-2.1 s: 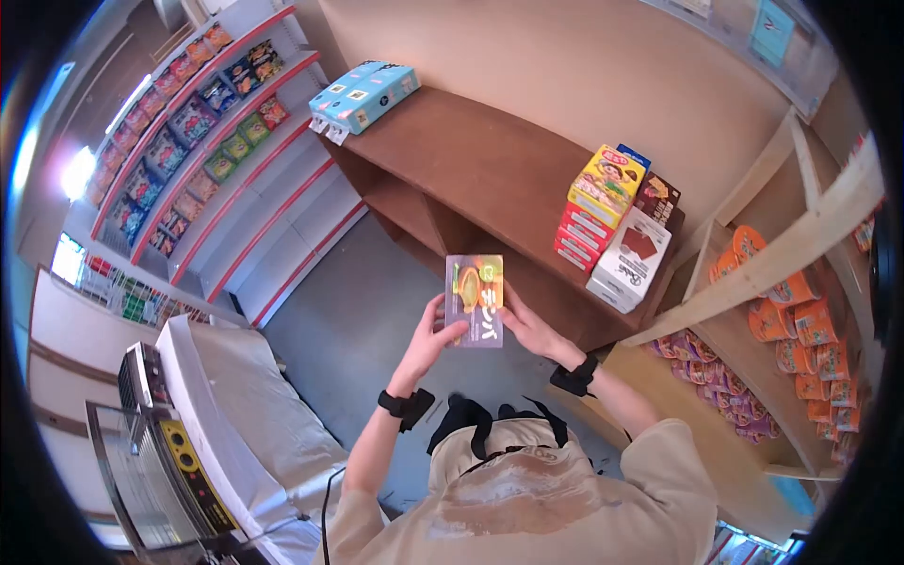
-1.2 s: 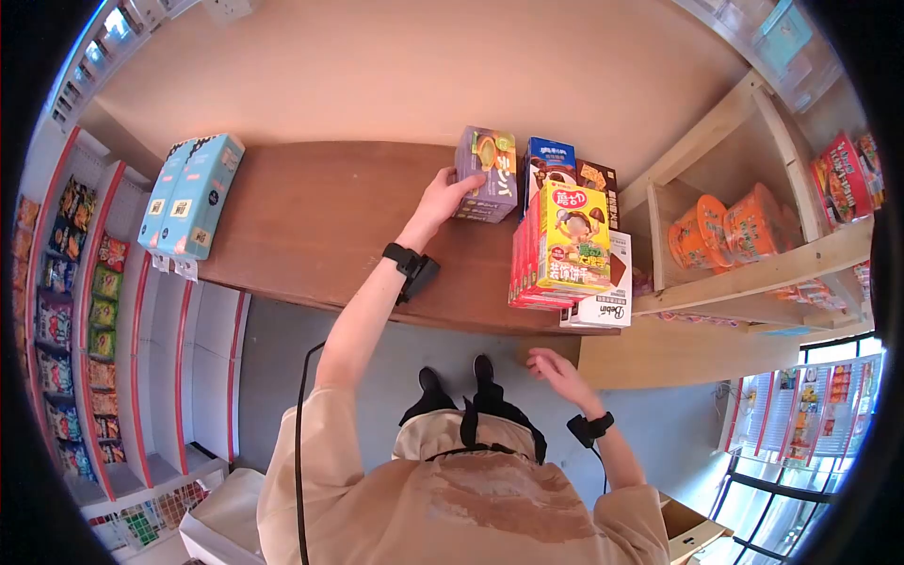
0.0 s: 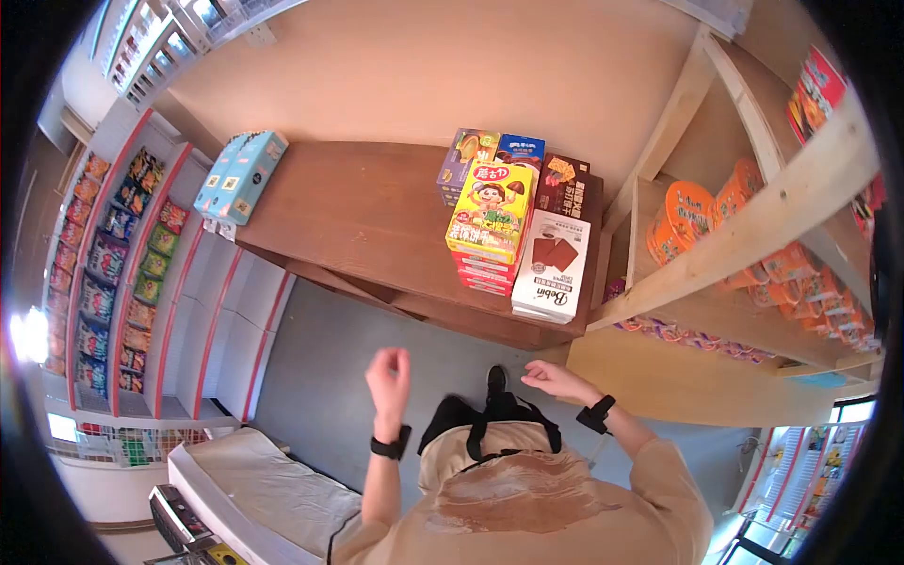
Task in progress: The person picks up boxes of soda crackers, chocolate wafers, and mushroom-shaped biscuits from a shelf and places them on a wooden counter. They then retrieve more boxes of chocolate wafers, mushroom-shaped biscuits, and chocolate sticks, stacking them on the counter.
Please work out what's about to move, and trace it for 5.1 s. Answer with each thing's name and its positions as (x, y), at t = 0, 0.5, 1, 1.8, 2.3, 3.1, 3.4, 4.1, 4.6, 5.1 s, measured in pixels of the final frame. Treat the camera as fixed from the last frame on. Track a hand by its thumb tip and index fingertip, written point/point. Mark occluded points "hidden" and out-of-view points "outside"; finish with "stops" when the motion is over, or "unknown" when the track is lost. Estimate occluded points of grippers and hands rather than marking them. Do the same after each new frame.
left hand: (404, 352)/(401, 354) (480, 458)/(473, 454) (512, 521)/(506, 521) (643, 528)/(635, 527) (669, 550)/(663, 549) (740, 522)/(735, 521) (758, 509)/(755, 507) (749, 493)/(747, 491) stops
right hand: (524, 380)/(527, 369) (578, 426)/(582, 420) (632, 447)/(634, 445) (722, 461)/(721, 464) (735, 488)/(734, 483) (780, 481)/(778, 479) (788, 476)/(786, 475) (807, 448)/(806, 455) (809, 443)/(810, 449) (810, 443)/(811, 448)

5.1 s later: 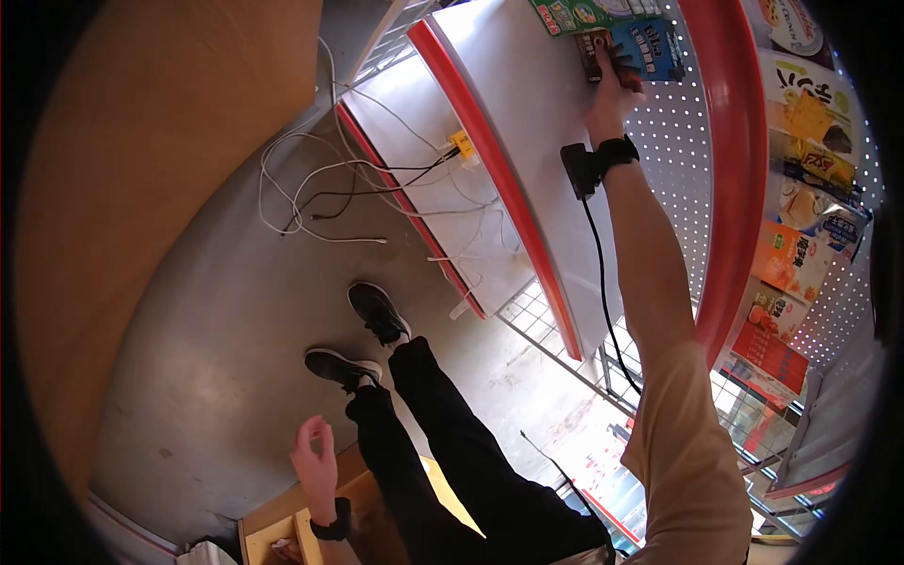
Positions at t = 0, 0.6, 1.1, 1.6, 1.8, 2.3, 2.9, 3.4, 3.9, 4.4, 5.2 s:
stack of blue LiLa chocolate stick boxes: (631, 51) (622, 158) (347, 471) hidden hidden hidden hidden hidden hidden hidden hidden
left hand: (324, 429)/(318, 420) (330, 422)/(316, 409) (354, 479)/(274, 440) unknown
right hand: (602, 49)/(629, 66) (562, 156)/(565, 129) (381, 481)/(341, 424) unknown

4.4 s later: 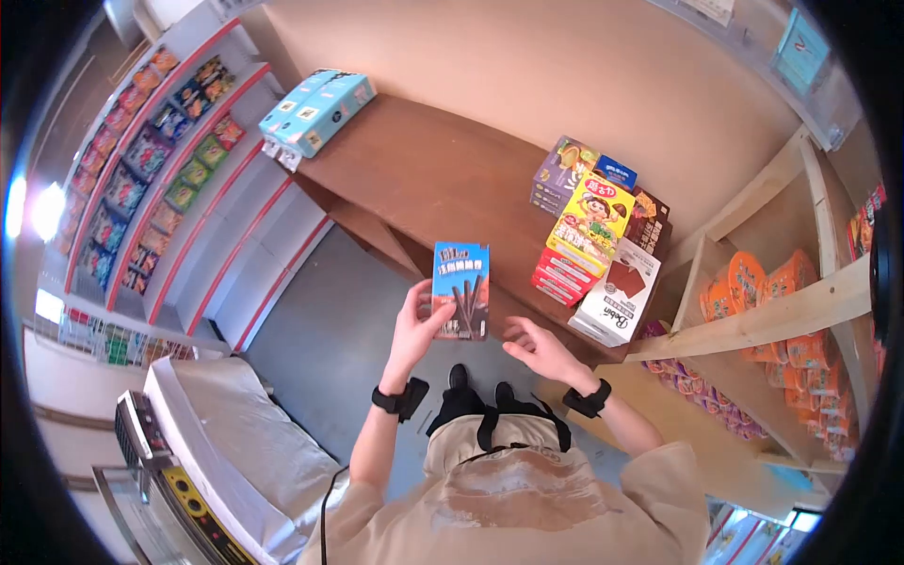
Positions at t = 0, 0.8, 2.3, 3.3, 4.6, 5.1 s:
stack of blue LiLa chocolate stick boxes: (460, 291) (529, 231) (510, 253) (510, 253) hidden hidden
left hand: (451, 307)/(434, 281) (517, 235)/(510, 224) (494, 486)/(485, 481) outside outside outside
right hand: (506, 348)/(509, 320) (537, 358)/(545, 345) (593, 440)/(597, 434) (659, 532)/(658, 530) outside (754, 538)/(751, 544)

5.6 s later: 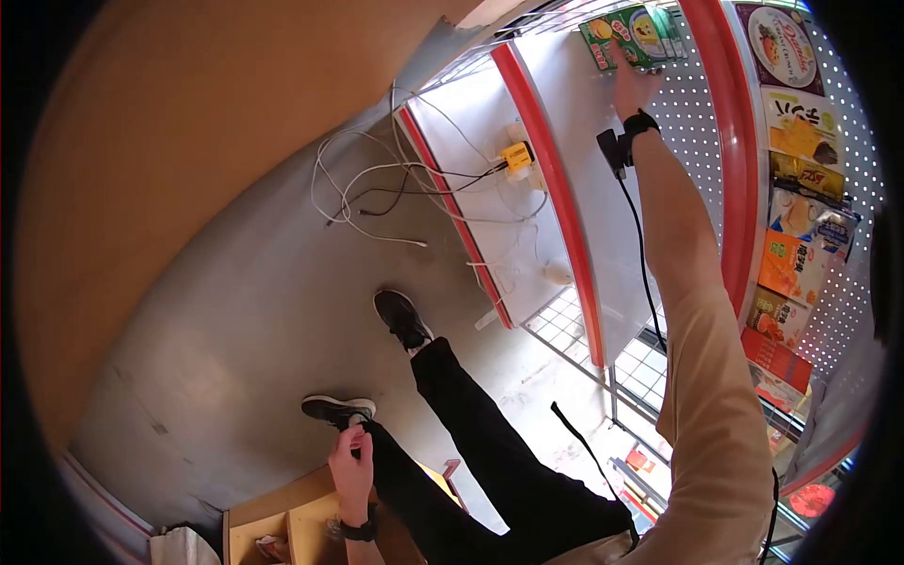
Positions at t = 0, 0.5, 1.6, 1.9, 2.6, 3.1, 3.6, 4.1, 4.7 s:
stack of green cartoon biscuit boxes: (631, 37) (631, 43) (649, 91) (666, 210) hidden hidden hidden hidden hidden
left hand: (365, 437)/(360, 430) (360, 426)/(357, 420) (372, 451)/(363, 442) (354, 497)/(342, 488) unknown
right hand: (610, 46)/(654, 63) (614, 37)/(650, 40) (655, 86)/(633, 71) (624, 173)/(595, 139) unknown

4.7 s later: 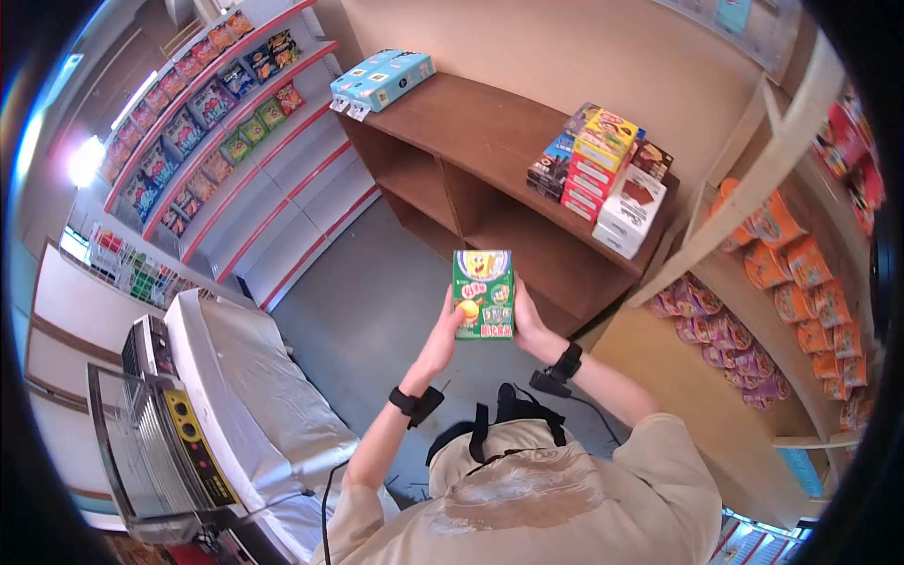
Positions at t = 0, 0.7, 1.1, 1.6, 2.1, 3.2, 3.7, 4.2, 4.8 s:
stack of green cartoon biscuit boxes: (483, 294) (510, 111) (540, 113) (535, 108) (538, 112) (557, 111) (558, 107) stops
left hand: (462, 307)/(455, 285) (489, 102)/(504, 116) (522, 98)/(538, 110) (521, 117)/(530, 107) (523, 138)/(525, 112) (543, 134)/(539, 122) (544, 132)/(540, 115) (511, 242)/(508, 243) (506, 423)/(499, 419)
right hand: (515, 270)/(483, 275) (543, 110)/(525, 117) (572, 111)/(558, 117) (559, 104)/(553, 110) (544, 132)/(550, 146) (576, 241)/(560, 251) (594, 273)/(580, 288) (600, 327)/(594, 341) (617, 419)/(618, 421)

